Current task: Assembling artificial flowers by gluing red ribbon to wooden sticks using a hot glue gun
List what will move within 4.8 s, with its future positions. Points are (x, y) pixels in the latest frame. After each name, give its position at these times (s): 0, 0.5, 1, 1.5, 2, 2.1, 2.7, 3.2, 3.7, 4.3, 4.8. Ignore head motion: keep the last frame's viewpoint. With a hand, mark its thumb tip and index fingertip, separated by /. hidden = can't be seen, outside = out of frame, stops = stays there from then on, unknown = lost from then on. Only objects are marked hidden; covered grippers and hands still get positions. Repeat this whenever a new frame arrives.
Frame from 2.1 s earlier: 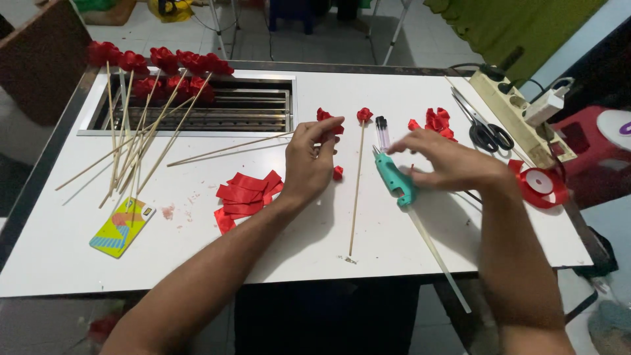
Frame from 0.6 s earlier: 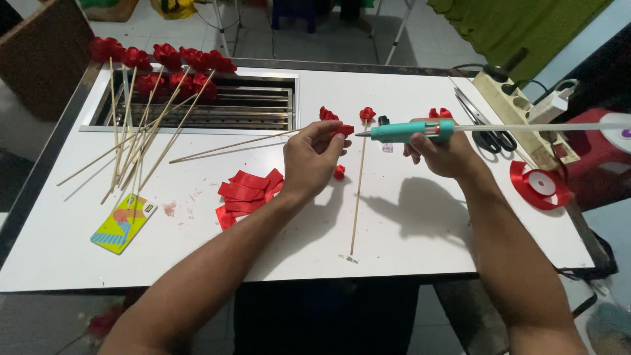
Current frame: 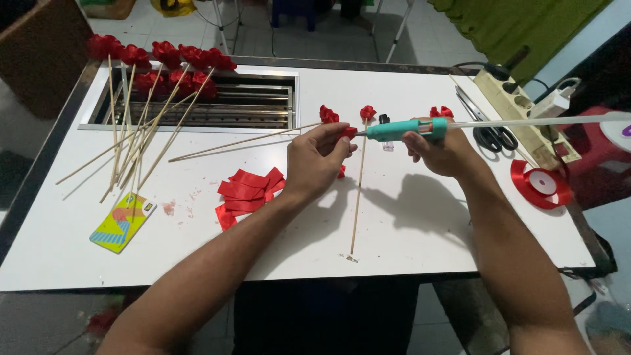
teal hot glue gun: (406, 130) (407, 128) (390, 174) (385, 175) stops
red ribbon petal cluster: (347, 132) (347, 132) (336, 120) (335, 121) (336, 120) (338, 121) (353, 131) (358, 132) (354, 135) (346, 137) (347, 133)
folded red ribbon petal: (341, 172) (341, 172) (341, 172) (341, 172) (341, 177) (345, 161) (365, 130) hidden hidden hidden hidden
left hand: (347, 139)/(349, 124) (348, 140)/(349, 123) (336, 128)/(330, 109) (336, 130)/(331, 110) (333, 129)/(332, 110) (334, 128)/(335, 113) (351, 138)/(351, 121) (355, 139)/(357, 124) (359, 142)/(354, 122) (343, 138)/(346, 119) (341, 139)/(349, 132)
right hand: (406, 132)/(412, 152) (404, 134)/(414, 149) (409, 191)/(396, 162) (375, 166)/(360, 155) (341, 178)/(339, 169) (350, 165)/(345, 157) (364, 137)/(358, 118) (359, 135)/(356, 127) (360, 136)/(355, 133) (436, 116)/(434, 106) (412, 126)/(407, 109)

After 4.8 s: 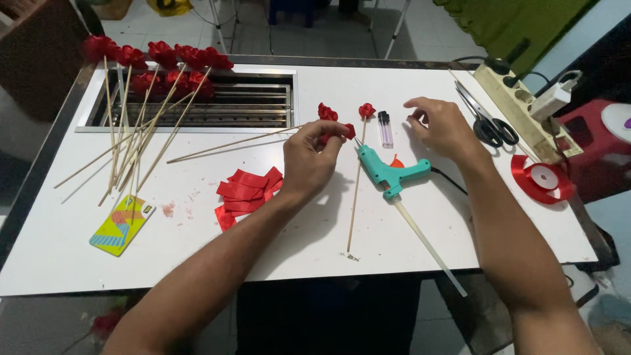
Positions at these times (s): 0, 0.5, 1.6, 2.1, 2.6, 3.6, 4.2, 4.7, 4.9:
teal hot glue gun: (386, 173) (386, 173) (400, 122) (397, 121) (396, 120) (376, 162) (380, 166) stops
red ribbon petal cluster: (345, 131) (335, 120) (335, 120) (337, 122) (336, 121) (338, 118) (343, 120) (349, 131) (356, 134)
folded red ribbon petal: (418, 120) (418, 120) (418, 120) (418, 120) (418, 120) (418, 120) (358, 162) (378, 150) (370, 143)
left hand: (339, 137)/(348, 130) (332, 131)/(337, 117) (336, 130)/(338, 114) (337, 132)/(338, 118) (338, 134)/(340, 120) (334, 131)/(339, 117) (338, 132)/(340, 119) (348, 137)/(345, 119) (351, 140)/(351, 125)
right hand: (411, 122)/(406, 106) (399, 215)/(381, 148) (395, 125)/(393, 150) (395, 126)/(402, 149) (392, 125)/(402, 149) (392, 162)/(374, 149) (364, 162)/(355, 159) (372, 146)/(371, 135) (369, 147)/(367, 134)

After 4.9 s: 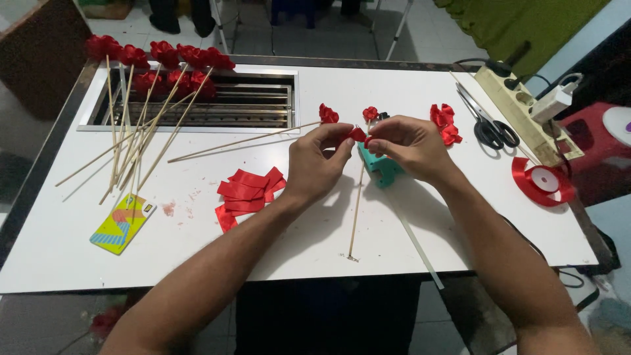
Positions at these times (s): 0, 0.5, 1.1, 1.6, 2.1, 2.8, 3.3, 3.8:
red ribbon petal cluster: (356, 134) (354, 134) (346, 128) (354, 139) (357, 146) (358, 148) (363, 150) (364, 144)
left hand: (352, 140)/(351, 125) (351, 140)/(349, 126) (346, 135)/(342, 118) (354, 143)/(355, 130) (358, 150)/(362, 137) (363, 154)/(364, 137) (366, 151)/(366, 138) (359, 147)/(367, 140)
right hand: (370, 147)/(368, 134) (367, 143)/(367, 141) (376, 142)/(372, 132) (371, 151)/(371, 125) (371, 153)/(366, 138) (371, 152)/(365, 143) (369, 158)/(365, 157) (367, 155)/(360, 138)

